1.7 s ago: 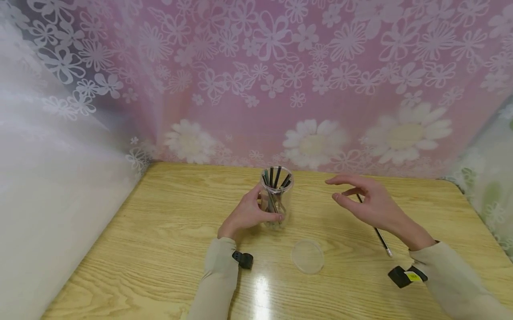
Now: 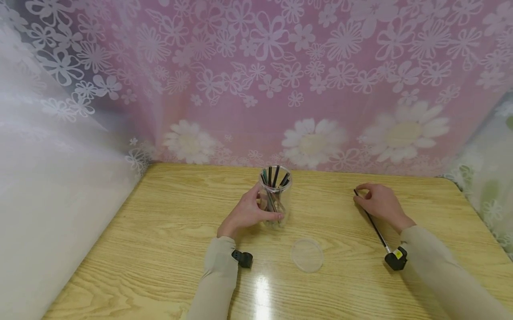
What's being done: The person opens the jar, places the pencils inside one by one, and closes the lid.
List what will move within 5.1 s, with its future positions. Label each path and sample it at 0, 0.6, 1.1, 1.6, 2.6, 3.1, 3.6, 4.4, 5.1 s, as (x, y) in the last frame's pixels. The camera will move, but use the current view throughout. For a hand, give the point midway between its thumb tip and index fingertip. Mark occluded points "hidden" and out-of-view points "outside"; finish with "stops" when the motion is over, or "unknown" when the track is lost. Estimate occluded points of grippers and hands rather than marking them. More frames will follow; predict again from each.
black striped pencil with white eraser: (373, 222) (371, 225) (367, 215) (360, 200) (351, 171) (350, 156) (330, 148) (299, 155) (286, 164)
left hand: (282, 195) (282, 196) (284, 197) (284, 200) (284, 199) (284, 200) (282, 205) (282, 204) (284, 201)
right hand: (359, 193) (361, 194) (366, 182) (369, 167) (380, 142) (388, 131) (369, 124) (324, 129) (297, 135)

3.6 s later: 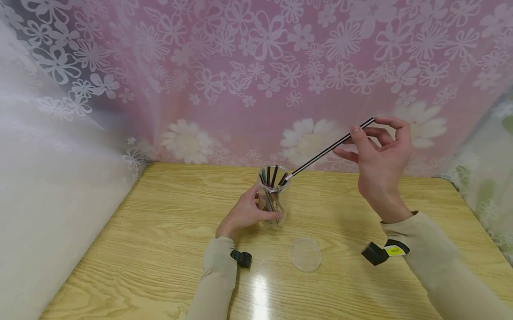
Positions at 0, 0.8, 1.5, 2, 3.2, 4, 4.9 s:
black striped pencil with white eraser: (329, 148) (298, 154) (285, 164) (279, 176) (277, 191) (277, 196) hidden
right hand: (367, 124) (323, 129) (296, 135) (284, 150) (283, 174) (278, 185) (316, 210)

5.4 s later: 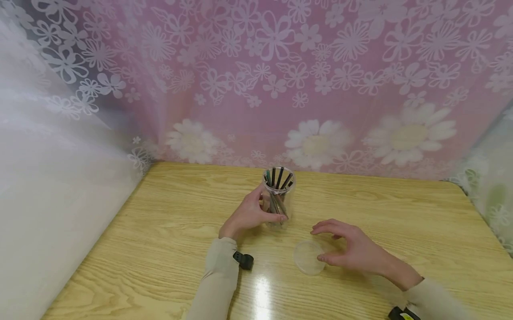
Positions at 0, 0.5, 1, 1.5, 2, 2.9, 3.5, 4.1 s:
round translucent plastic lid: (310, 257) (310, 256) (314, 250) (321, 226) (319, 194) (280, 175) stops
right hand: (319, 244) (315, 262) (321, 255) (331, 230) (329, 203) (294, 182) (290, 185) (290, 179)

